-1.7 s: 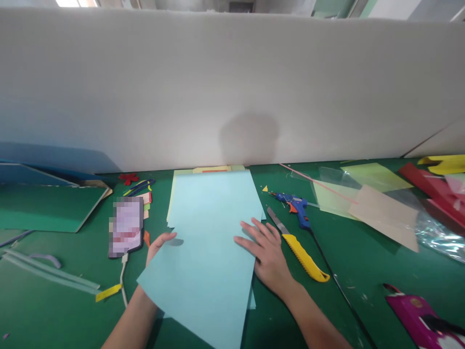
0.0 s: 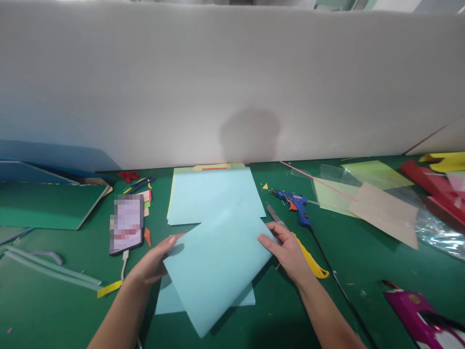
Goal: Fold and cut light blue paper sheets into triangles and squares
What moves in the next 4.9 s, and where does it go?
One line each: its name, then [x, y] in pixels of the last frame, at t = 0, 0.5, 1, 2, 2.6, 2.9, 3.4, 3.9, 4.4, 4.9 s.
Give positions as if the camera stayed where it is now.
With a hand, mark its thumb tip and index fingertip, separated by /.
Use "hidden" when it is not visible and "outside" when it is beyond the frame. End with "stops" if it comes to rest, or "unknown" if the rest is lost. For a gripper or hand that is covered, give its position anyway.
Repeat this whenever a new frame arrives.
light blue paper sheet: [218, 262] [221, 273] [227, 238] [233, 245] [232, 245] [232, 245] [227, 245] [224, 244] [227, 246] [227, 245]
left hand: [185, 238]/[190, 240] [197, 247]/[203, 235] [216, 237]/[212, 234] [210, 235]/[217, 234] [210, 237]/[214, 243] [209, 238]/[211, 225] [208, 238]/[211, 230] [207, 242]/[212, 233] stops
right hand: [257, 236]/[260, 236] [256, 237]/[259, 230] [254, 239]/[249, 217] [239, 248]/[245, 225] [238, 249]/[246, 224] [238, 249]/[246, 223] [239, 247]/[261, 215] [234, 259]/[215, 251] [247, 248]/[234, 239] [251, 250]/[238, 227]

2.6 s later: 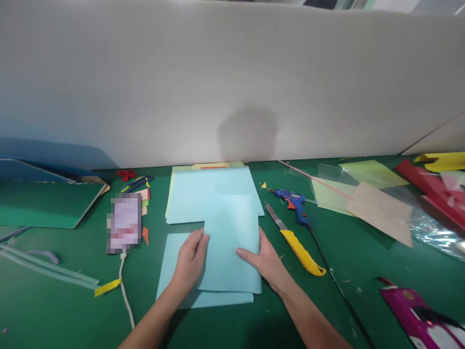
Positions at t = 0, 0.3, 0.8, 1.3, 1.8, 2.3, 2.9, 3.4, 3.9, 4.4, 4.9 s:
light blue paper sheet: [230, 243] [231, 244] [225, 243] [222, 243] [226, 245] [226, 244] [226, 244] [227, 244] [226, 243] [212, 235] [204, 226]
yellow utility knife: [295, 243] [295, 243] [295, 243] [295, 243] [295, 243] [295, 243] [295, 243] [295, 243] [295, 243] [295, 245] [277, 267]
left hand: [209, 235]/[213, 242] [207, 237]/[210, 223] [206, 236]/[210, 229] [206, 241]/[211, 232] [206, 241]/[212, 234] [205, 242]/[210, 234] [211, 250]/[211, 236] [211, 250]/[210, 235] [212, 247]/[211, 233] [199, 231]/[196, 220] [191, 224]/[186, 215]
right hand: [237, 247]/[244, 223] [236, 248]/[244, 222] [238, 246]/[259, 213] [232, 257]/[213, 250] [246, 246]/[232, 237] [249, 248]/[236, 225] [250, 254]/[240, 225] [251, 249]/[242, 240] [274, 278]/[261, 277] [290, 246]/[283, 232] [288, 274]/[266, 261]

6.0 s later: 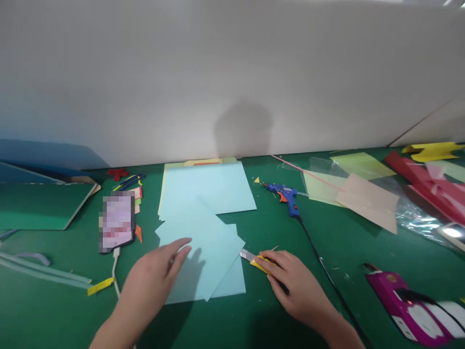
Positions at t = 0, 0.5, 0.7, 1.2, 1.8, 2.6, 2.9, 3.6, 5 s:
yellow utility knife: [266, 268] [266, 266] [265, 265] [266, 266] [268, 264] [267, 257] [262, 250] [265, 250] [256, 250]
left hand: [187, 249]/[191, 244] [228, 246]/[225, 225] [228, 247]/[225, 226] [229, 248]/[226, 226] [229, 248]/[226, 226] [229, 248]/[227, 226] [230, 248]/[226, 225] [237, 260]/[223, 239] [229, 246]/[221, 224]
right hand: [272, 272]/[252, 261] [263, 267]/[249, 255] [265, 267]/[251, 255] [266, 265]/[252, 252] [269, 265]/[256, 255] [267, 258]/[255, 248] [262, 252]/[250, 244] [269, 254]/[257, 246] [251, 251]/[241, 240]

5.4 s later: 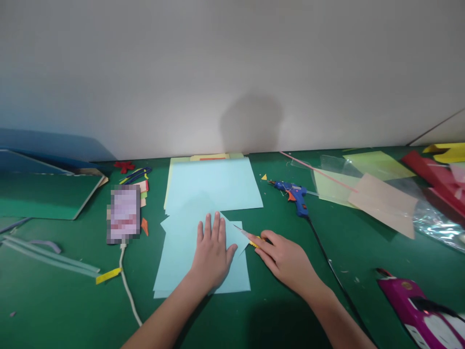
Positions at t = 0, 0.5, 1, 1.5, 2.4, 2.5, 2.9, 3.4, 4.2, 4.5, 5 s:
light blue paper sheet: [205, 239] [205, 239] [205, 239] [206, 240] [209, 264] [209, 272] stops
yellow utility knife: [260, 245] [252, 234] [249, 227] [245, 225] [248, 241] [247, 244] [247, 246] [245, 248] [237, 240] [230, 232] [230, 230]
left hand: [234, 242]/[224, 219] [234, 243]/[225, 219] [234, 243]/[223, 219] [234, 242]/[223, 220] [188, 213]/[193, 201] [187, 219]/[193, 211] [205, 242]/[205, 229] [210, 249]/[206, 227] stops
right hand: [259, 246]/[248, 236] [251, 236]/[242, 228] [248, 231]/[238, 222] [245, 229]/[235, 220] [250, 245]/[236, 235] [250, 250]/[236, 240] [248, 252]/[237, 243] [244, 252]/[234, 242] [237, 245]/[228, 234] [231, 238]/[223, 228] [231, 235]/[222, 226]

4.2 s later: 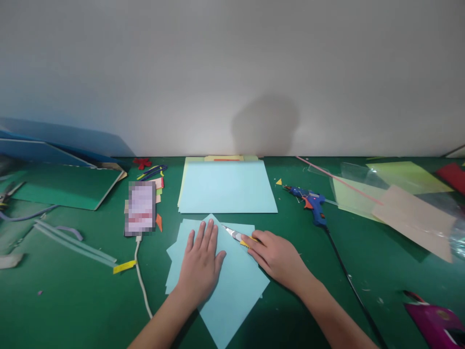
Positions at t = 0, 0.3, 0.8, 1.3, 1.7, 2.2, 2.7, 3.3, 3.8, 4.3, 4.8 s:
light blue paper sheet: [218, 272] [218, 273] [217, 272] [217, 271] [218, 269] [218, 268] [218, 273] [216, 256] [219, 255] [222, 258] [222, 258]
yellow utility knife: [251, 242] [244, 234] [243, 231] [258, 229] [279, 234] stops
left hand: [222, 250]/[219, 224] [222, 250]/[219, 226] [222, 250]/[219, 226] [220, 249]/[229, 233] [218, 251]/[232, 236] [219, 246]/[211, 223] [204, 234]/[205, 233] [181, 231]/[177, 214] [185, 235]/[187, 218] [212, 250]/[223, 241] [215, 250]/[225, 242]
right hand: [250, 247]/[241, 236] [244, 240]/[236, 229] [244, 237]/[235, 227] [260, 233]/[252, 224] [247, 265]/[241, 241] [246, 273]/[242, 244] [247, 275]/[242, 250] [263, 241]/[256, 228] [245, 212]/[237, 195] [233, 210]/[222, 205] [230, 205]/[226, 209]

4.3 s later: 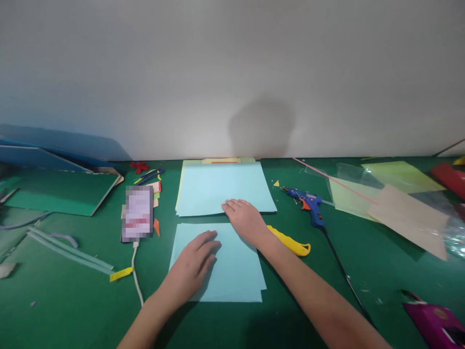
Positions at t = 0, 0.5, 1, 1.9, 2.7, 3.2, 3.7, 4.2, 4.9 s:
light blue paper sheet: [225, 188] [225, 187] [210, 259] [216, 226] [224, 254] [229, 247] [230, 254] stops
right hand: [231, 212]/[220, 208] [228, 208]/[224, 212] [255, 242]/[240, 249] [260, 226]/[264, 240] [263, 233]/[261, 213] [258, 239]/[264, 216] [242, 255]/[260, 225] stops

